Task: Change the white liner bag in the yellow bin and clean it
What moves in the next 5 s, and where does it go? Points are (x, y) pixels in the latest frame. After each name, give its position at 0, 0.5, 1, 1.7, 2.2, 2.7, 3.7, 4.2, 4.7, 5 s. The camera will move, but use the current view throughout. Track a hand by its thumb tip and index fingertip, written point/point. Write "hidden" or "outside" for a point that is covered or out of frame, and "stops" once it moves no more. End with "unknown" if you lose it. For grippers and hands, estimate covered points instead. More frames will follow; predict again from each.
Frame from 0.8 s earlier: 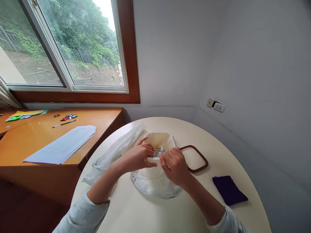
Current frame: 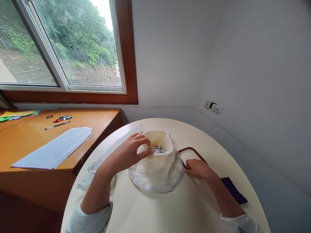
brown bin rim ring: (192, 160) (187, 129) (166, 130) (158, 133) (154, 133) (154, 141) (155, 139) (154, 141) (156, 141) (157, 141)
left hand: (153, 151)/(150, 150) (141, 143)/(141, 143) (140, 136)/(140, 124) (148, 144)/(147, 140) (144, 142)/(140, 145) (139, 141)/(140, 141) (148, 152)/(151, 134) (147, 154)/(152, 138) (149, 154)/(152, 138) (150, 155)/(152, 140)
right hand: (189, 169)/(191, 172) (194, 137)/(192, 139) (180, 143)/(175, 143) (170, 145)/(167, 147) (169, 149)/(167, 149) (175, 145)/(169, 144) (164, 148)/(162, 152) (161, 151)/(160, 155) (170, 140)/(164, 138) (170, 140)/(163, 136)

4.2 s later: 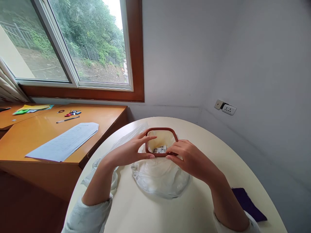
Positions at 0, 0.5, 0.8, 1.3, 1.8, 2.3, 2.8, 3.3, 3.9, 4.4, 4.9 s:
small yellow bin: (161, 155) (162, 156) (163, 155) (163, 155) (163, 155) (164, 156) (162, 148) (161, 140) (158, 136) stops
white liner bag with paper scraps: (161, 172) (161, 171) (162, 171) (162, 170) (162, 170) (163, 170) (162, 162) (162, 151) (160, 146) stops
brown bin rim ring: (162, 142) (164, 142) (165, 142) (166, 142) (165, 143) (166, 143) (163, 138) (161, 129) (157, 125) stops
purple cloth: (248, 205) (248, 205) (248, 205) (248, 205) (248, 205) (248, 205) (248, 205) (248, 205) (248, 205) outside outside
left hand: (153, 156)/(159, 138) (155, 157)/(159, 138) (156, 158)/(158, 140) (156, 158)/(157, 145) (157, 158)/(157, 145) (159, 157)/(159, 146) (154, 148)/(153, 149) (152, 138)/(151, 137) (150, 135)/(149, 130) (154, 144)/(153, 137) (136, 207)/(138, 207)
right hand: (169, 155)/(168, 158) (179, 142)/(172, 139) (179, 142)/(171, 136) (180, 139)/(172, 133) (181, 141)/(173, 135) (180, 141)/(175, 135) (179, 138)/(174, 131) (184, 138)/(182, 130) (189, 143)/(185, 133) (253, 208)/(243, 212) outside

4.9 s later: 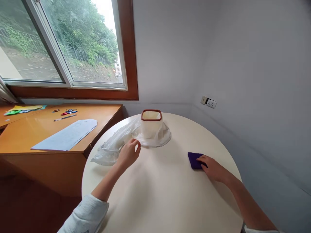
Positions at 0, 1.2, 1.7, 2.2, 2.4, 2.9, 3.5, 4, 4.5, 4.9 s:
purple cloth: (196, 161) (137, 159) (132, 154) stops
left hand: (140, 145)/(141, 147) (141, 184)/(141, 180) (142, 182)/(142, 174) (162, 203)/(160, 181) (163, 206)/(162, 183) (164, 208)/(163, 185) stops
right hand: (202, 165)/(195, 161) (171, 186)/(165, 173) (176, 185)/(171, 171) (171, 195)/(171, 173) (172, 196)/(171, 174) (170, 198)/(170, 175) stops

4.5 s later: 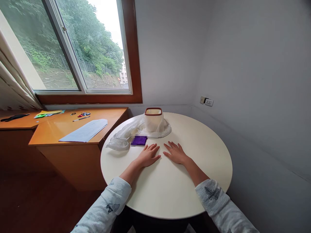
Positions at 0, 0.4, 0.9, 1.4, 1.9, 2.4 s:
white liner bag with paper scraps: (155, 126) (155, 126) (155, 126) (155, 126) (148, 126) (148, 126)
right hand: (164, 152)/(165, 144) (164, 152)/(165, 144) (164, 151)/(164, 144) (163, 140)/(161, 135) (150, 120)/(149, 112) (150, 116)/(149, 117)

